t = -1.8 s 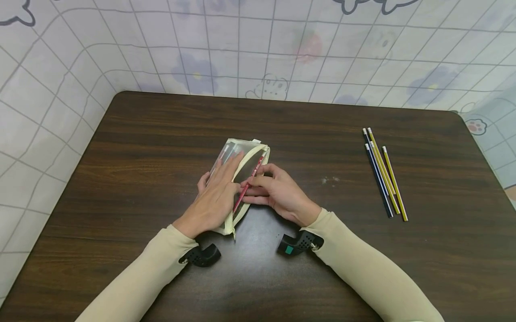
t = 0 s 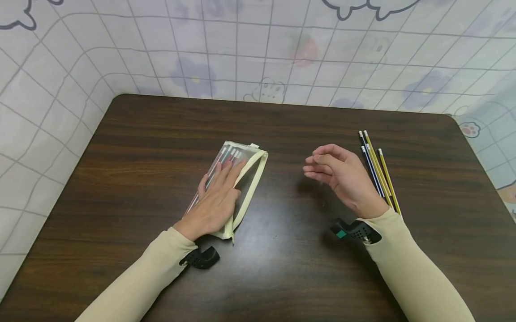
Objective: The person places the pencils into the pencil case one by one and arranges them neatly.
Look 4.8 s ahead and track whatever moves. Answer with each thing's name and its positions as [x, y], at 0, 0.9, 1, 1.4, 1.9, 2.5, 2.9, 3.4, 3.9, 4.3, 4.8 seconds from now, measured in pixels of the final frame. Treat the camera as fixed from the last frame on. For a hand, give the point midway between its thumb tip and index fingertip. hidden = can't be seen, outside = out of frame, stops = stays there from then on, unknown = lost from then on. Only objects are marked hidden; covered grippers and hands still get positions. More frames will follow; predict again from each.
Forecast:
yellow pencil: [391, 185] [391, 185] [391, 185] [391, 185] [391, 185] [391, 185] [391, 185] [392, 184] [395, 184] [397, 184] [401, 178]
right hand: [310, 156] [375, 141] [378, 141] [389, 141] [388, 147] [386, 153] [383, 159] [379, 164] [380, 165] [381, 166] [387, 160]

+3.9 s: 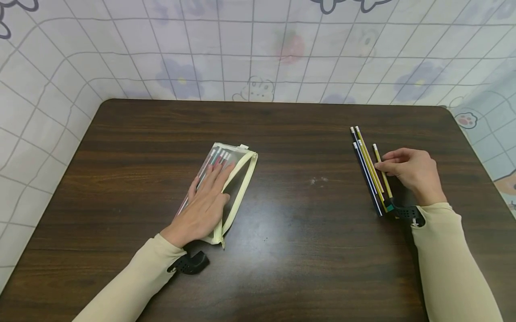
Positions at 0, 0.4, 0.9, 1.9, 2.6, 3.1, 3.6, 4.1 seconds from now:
yellow pencil: [386, 182] [388, 181] [393, 175] [378, 175] [356, 176] [337, 178] [321, 180] [304, 183]
right hand: [373, 162] [374, 162] [380, 156] [368, 154] [351, 155] [334, 158] [321, 162] [310, 165]

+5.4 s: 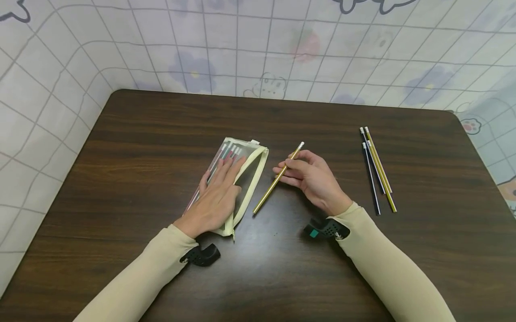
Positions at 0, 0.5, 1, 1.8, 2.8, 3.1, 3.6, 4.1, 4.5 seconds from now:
yellow pencil: [278, 179] [262, 181] [254, 187] hidden hidden hidden hidden hidden hidden
right hand: [286, 161] [270, 164] [260, 169] [260, 165] [318, 145] [350, 141] [381, 139] [380, 146] [378, 150]

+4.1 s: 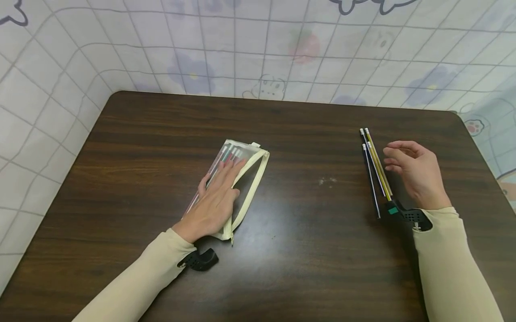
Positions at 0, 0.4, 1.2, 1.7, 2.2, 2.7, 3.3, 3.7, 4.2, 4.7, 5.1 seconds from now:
yellow pencil: [379, 162] [379, 162] [379, 162] [382, 163] [382, 165] [383, 164] [396, 163] [398, 163] [400, 160] [395, 162] [388, 162]
right hand: [380, 149] [378, 152] [373, 157] [374, 158] [375, 161] [374, 161] [384, 158] [387, 153] [389, 151] [384, 151] [378, 149]

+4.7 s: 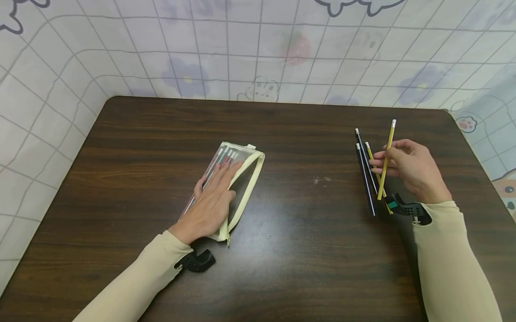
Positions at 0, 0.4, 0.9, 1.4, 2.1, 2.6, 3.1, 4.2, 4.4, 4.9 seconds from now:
yellow pencil: [387, 160] [381, 160] [364, 163] [346, 166] [310, 177] [281, 179] [256, 183] [242, 183] hidden hidden
right hand: [376, 150] [370, 147] [357, 152] [343, 155] [311, 167] [284, 169] [259, 172] [240, 180] stops

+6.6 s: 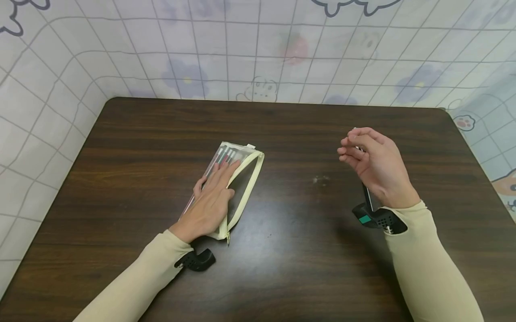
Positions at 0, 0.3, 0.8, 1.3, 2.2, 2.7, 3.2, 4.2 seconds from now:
right hand: [344, 137] [355, 133] [371, 133] [372, 138] [375, 143] [370, 149] [368, 153] [369, 163]

